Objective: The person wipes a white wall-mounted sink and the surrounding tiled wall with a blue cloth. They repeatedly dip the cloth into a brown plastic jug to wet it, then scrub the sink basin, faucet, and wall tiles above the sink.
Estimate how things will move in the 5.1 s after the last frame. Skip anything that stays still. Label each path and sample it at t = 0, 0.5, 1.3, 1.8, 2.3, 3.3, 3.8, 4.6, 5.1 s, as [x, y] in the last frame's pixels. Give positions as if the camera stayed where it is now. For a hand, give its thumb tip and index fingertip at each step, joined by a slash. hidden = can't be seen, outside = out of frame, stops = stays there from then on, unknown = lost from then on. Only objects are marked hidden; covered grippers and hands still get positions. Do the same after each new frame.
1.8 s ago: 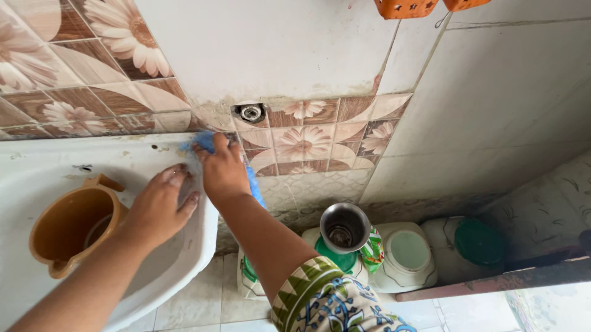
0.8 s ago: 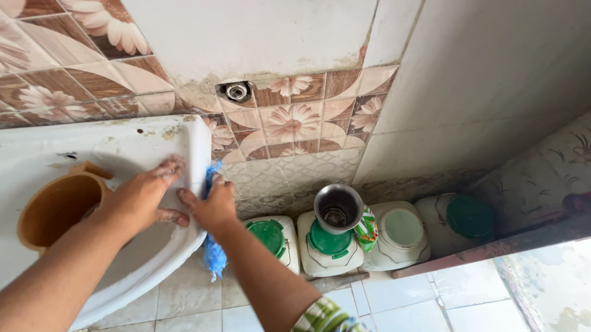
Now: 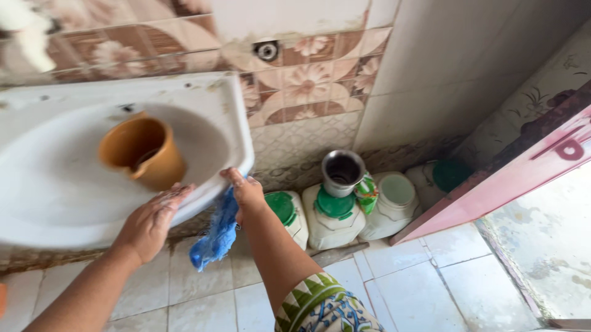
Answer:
blue mesh cloth: [219, 232] [161, 285] [225, 157] [222, 163] [225, 184] [193, 250] [208, 217] [153, 217] [115, 211]
left hand: [169, 205]/[187, 191] [112, 240]/[109, 212] [126, 240]/[105, 220] [104, 208]/[99, 235] [99, 204]/[95, 223] [39, 229]/[58, 202] [18, 245]/[62, 209] outside/[18, 209] outside/[22, 183]
right hand: [225, 171]/[231, 177] [150, 217]/[186, 218] [157, 202]/[162, 199] [156, 200]/[161, 188] [165, 198]/[160, 189] [117, 257]/[112, 248] [173, 220]/[127, 234] [106, 230]/[60, 241] [59, 240]/[19, 234]

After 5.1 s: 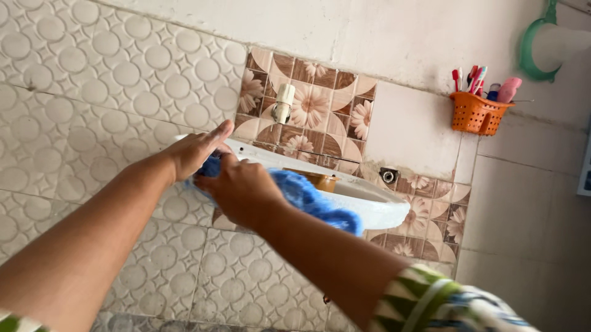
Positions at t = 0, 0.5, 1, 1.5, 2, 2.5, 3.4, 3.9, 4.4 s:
blue mesh cloth: [295, 194] [352, 214] [340, 194] [386, 205] [361, 248] [363, 241] [353, 221] [376, 254] [395, 264]
left hand: [226, 124]/[231, 155] [227, 136]/[221, 170] [314, 183]/[300, 192] [369, 202]/[352, 197] [370, 222]/[371, 193] [371, 221]/[373, 189] [373, 220]/[376, 190] [368, 221]/[371, 194] [388, 204]/[376, 184]
right hand: [217, 210]/[200, 183] [272, 222]/[252, 198] [320, 206]/[333, 173] [374, 206]/[390, 184] [388, 202]/[380, 196] [384, 191]/[376, 189] [367, 172]/[359, 174] [396, 200]/[392, 194] [394, 210]/[389, 205]

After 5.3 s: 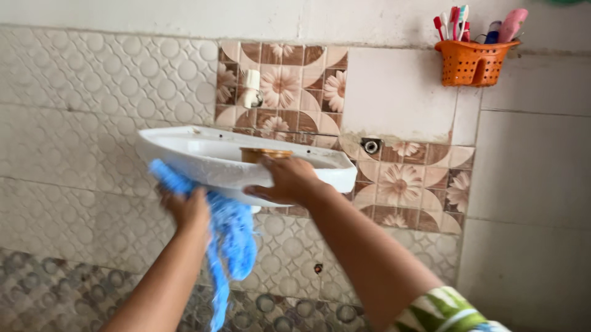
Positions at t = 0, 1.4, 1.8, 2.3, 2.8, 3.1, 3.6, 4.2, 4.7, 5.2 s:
blue mesh cloth: [229, 226] [248, 215] [241, 211] [230, 206] [208, 210] [215, 204] [164, 192] [185, 191] [265, 232] [247, 276]
left hand: [201, 196]/[160, 190] [182, 187]/[179, 196] [176, 179]/[177, 186] [166, 178]/[180, 170] [149, 165]/[165, 158] [154, 168]/[157, 168] [120, 137]/[132, 133] [129, 159]/[136, 153] [209, 196]/[224, 186] [238, 208]/[247, 207]
right hand: [244, 194]/[260, 161] [215, 165]/[232, 158] [212, 162]/[231, 157] [220, 163]/[240, 162] [222, 162]/[236, 158] [210, 160]/[228, 154] [207, 159]/[225, 159] [205, 162]/[222, 163] [212, 165]/[220, 160] [242, 234]/[259, 218]

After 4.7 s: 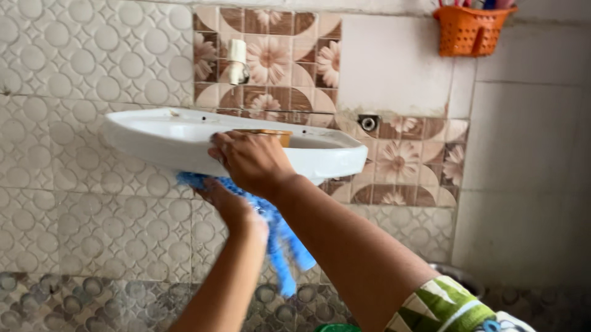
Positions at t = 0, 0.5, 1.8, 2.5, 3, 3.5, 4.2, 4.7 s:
blue mesh cloth: [272, 223] [263, 273] [224, 214] [230, 212] [225, 229] [261, 222] [280, 222] [288, 236]
left hand: [206, 187]/[221, 175] [243, 199]/[252, 197] [231, 154]/[216, 148] [228, 149]/[217, 148] [229, 152]/[220, 148] [329, 172]/[307, 150] [328, 170]/[298, 147] [337, 167]/[312, 145]
right hand: [215, 152]/[221, 145] [258, 228]/[268, 209] [261, 194]/[290, 185] [272, 194]/[294, 190] [250, 208]/[269, 198] [294, 199]/[306, 196] [303, 185]/[307, 181] [308, 194]/[317, 186]

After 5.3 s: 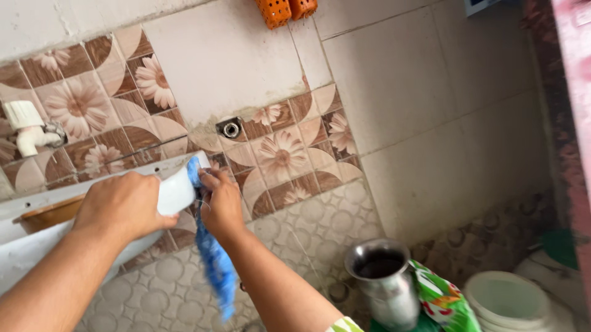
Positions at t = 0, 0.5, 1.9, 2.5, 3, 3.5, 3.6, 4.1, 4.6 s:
blue mesh cloth: [211, 244] [219, 227] [220, 249] [131, 295] [113, 298] [88, 300] [82, 304] [101, 257] [92, 289]
left hand: [172, 222]/[147, 202] [174, 220]/[151, 202] [166, 190]/[161, 195] outside outside outside outside outside outside
right hand: [211, 193]/[198, 170] [205, 174]/[187, 154] [208, 185]/[212, 183] [48, 230]/[66, 203] [16, 244]/[58, 232] outside outside outside/[28, 267] outside/[44, 272]

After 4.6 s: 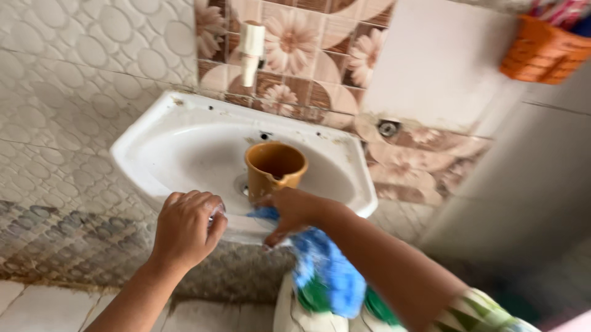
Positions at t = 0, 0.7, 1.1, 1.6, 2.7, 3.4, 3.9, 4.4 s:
blue mesh cloth: [320, 260] [234, 168] [195, 146] [189, 196] [364, 163] [367, 184] [300, 125] [278, 66]
left hand: [221, 211]/[217, 211] [177, 149]/[194, 164] [187, 164]/[182, 149] [176, 190]/[185, 170] [276, 145]/[278, 151] [266, 178]/[274, 181] [297, 21]/[310, 42] [241, 58]/[233, 38]
right hand: [270, 252]/[260, 206] [281, 95]/[305, 103] [203, 132]/[223, 100] [190, 209]/[192, 189] [371, 124]/[394, 114] [360, 156]/[367, 144] [309, 72]/[317, 82] [273, 17]/[283, 4]

